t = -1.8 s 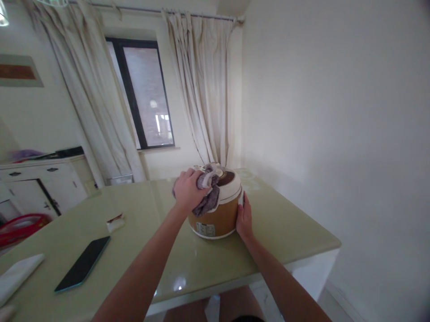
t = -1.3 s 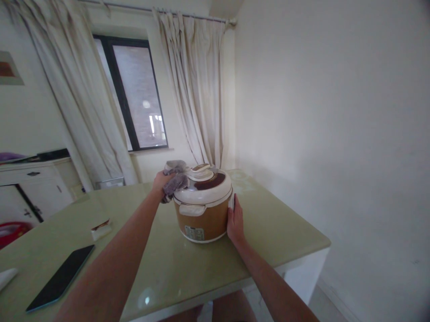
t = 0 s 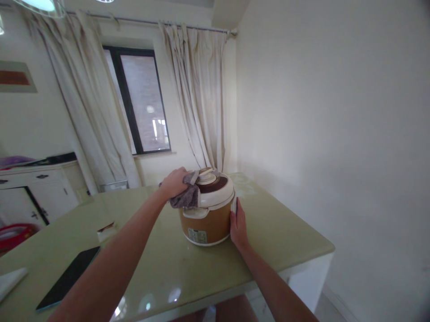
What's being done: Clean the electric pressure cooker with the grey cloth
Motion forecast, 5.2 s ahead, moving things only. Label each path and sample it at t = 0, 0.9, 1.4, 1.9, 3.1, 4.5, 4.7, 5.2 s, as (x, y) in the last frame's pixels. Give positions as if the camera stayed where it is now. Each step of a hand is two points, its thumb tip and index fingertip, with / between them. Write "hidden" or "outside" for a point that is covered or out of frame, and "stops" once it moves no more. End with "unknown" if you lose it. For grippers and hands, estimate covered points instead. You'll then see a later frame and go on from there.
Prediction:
grey patterned cloth: (187, 191) (209, 195) (196, 196) hidden (224, 222) (203, 219) (202, 218) (201, 223)
left hand: (187, 184)/(190, 184) (226, 201)/(227, 193) (198, 189)/(198, 179) unknown
right hand: (233, 212)/(237, 199) (233, 214)/(234, 202) (229, 215)/(235, 201) (229, 215)/(235, 201) (197, 185)/(195, 178) (219, 204)/(211, 193) (221, 203)/(224, 198) (194, 242)/(207, 197)

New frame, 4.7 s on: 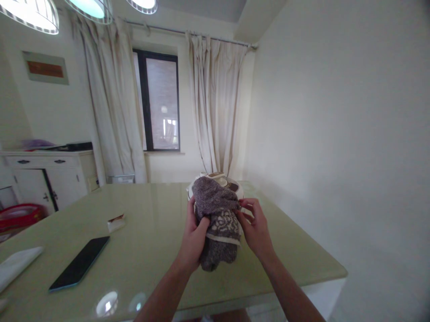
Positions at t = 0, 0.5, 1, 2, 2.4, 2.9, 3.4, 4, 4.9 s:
grey patterned cloth: (218, 222) (217, 227) (228, 243) (190, 192) (178, 200) (242, 211) (251, 201) (247, 215) (254, 228)
brown and white electric pressure cooker: (215, 204) (215, 204) (215, 204) (215, 204) (215, 204) (215, 204) (221, 213) stops
left hand: (208, 215)/(197, 196) (208, 208)/(212, 206) (215, 218)/(229, 221) (201, 217)/(205, 213) (199, 220)/(204, 213) (201, 217)/(205, 210) (221, 225)/(223, 218) (227, 227)/(229, 216) (220, 227)/(225, 221)
right hand: (237, 210)/(240, 205) (213, 245)/(225, 201) (218, 259)/(230, 213) (183, 193)/(182, 183) (177, 207)/(174, 197) (241, 217)/(241, 203) (247, 204)/(256, 190) (242, 223)/(247, 201) (253, 226)/(256, 212)

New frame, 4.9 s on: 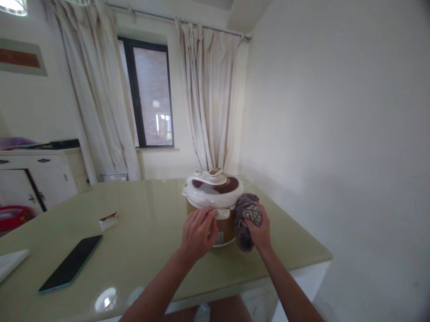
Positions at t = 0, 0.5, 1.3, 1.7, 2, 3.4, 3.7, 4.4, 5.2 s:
grey patterned cloth: (247, 219) (241, 227) (239, 230) (210, 197) (199, 196) (206, 234) (186, 189) (192, 207) (201, 230)
left hand: (214, 220)/(218, 214) (212, 222)/(218, 214) (205, 221)/(216, 213) (205, 216)/(208, 215) (211, 202)/(200, 184) (209, 236)/(207, 230) (188, 183)/(184, 180) unknown
right hand: (246, 218)/(249, 204) (238, 227)/(244, 213) (234, 234)/(237, 219) (206, 204)/(204, 189) unknown

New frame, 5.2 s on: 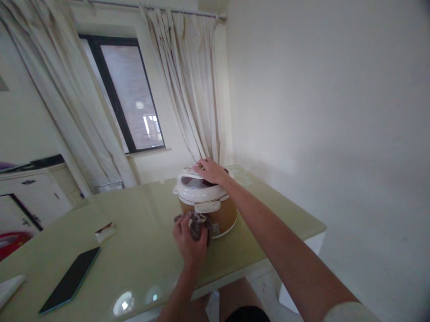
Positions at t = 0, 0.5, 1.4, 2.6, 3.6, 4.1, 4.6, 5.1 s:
grey patterned cloth: (196, 226) (230, 224) (184, 179) (169, 194) (183, 181) (203, 183) (172, 185) (189, 226)
left hand: (198, 224)/(192, 215) (246, 243)/(251, 243) (184, 174)/(181, 172) (171, 191)/(168, 189) (186, 178)/(182, 178) (205, 184)/(203, 178) (176, 180)/(173, 180) (189, 224)/(184, 217)
right hand: (193, 168)/(196, 167) (194, 169)/(196, 166) (201, 157)/(197, 162) (202, 155)/(198, 165) stops

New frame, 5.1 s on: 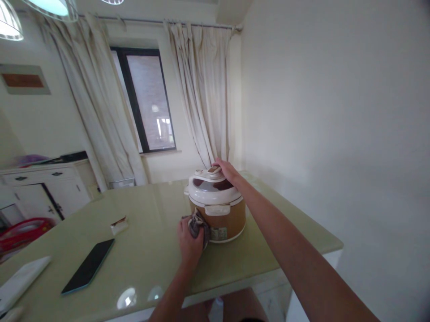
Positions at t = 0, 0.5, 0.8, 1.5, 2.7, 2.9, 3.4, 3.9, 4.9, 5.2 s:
grey patterned cloth: (198, 227) (194, 199) (213, 202) (228, 223) (221, 199) (216, 191) (218, 182) (226, 170) (266, 214) (268, 202)
brown and white electric pressure cooker: (216, 205) (216, 205) (216, 205) (216, 205) (216, 205) (216, 205) (216, 205) (216, 205) (225, 208) (225, 209)
left hand: (198, 225)/(193, 217) (195, 200)/(191, 195) (225, 216)/(223, 205) (232, 219)/(228, 214) (228, 197)/(227, 193) (217, 186)/(217, 178) (213, 172)/(215, 168) (218, 214)/(216, 192) (196, 177)/(198, 175) (196, 185)/(195, 182)
right hand: (215, 157)/(211, 167) (215, 158)/(210, 167) (214, 157)/(210, 167) (215, 158)/(210, 167) (233, 155)/(227, 161) (239, 169)/(231, 168) (212, 192)/(212, 171) (225, 168)/(229, 162) (258, 213)/(267, 207) (257, 200)/(266, 192)

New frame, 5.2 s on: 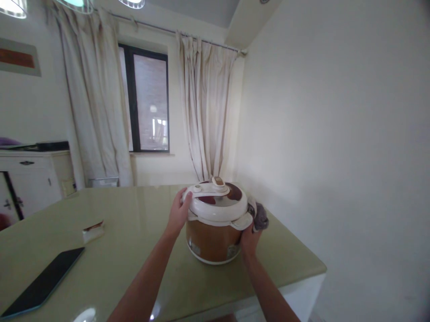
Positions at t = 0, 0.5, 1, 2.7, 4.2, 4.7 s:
grey patterned cloth: (259, 217) (247, 244) (246, 216) (235, 193) (178, 194) (185, 200)
left hand: (190, 193)/(187, 189) (176, 192)/(181, 194) (198, 214)/(188, 208) (192, 182)/(199, 186) (185, 169)/(196, 184) (188, 170)/(197, 188)
right hand: (249, 214)/(257, 207) (238, 241)/(249, 233) (240, 219)/(243, 213) (225, 198)/(229, 195) (177, 204)/(183, 190) (181, 223)/(184, 204)

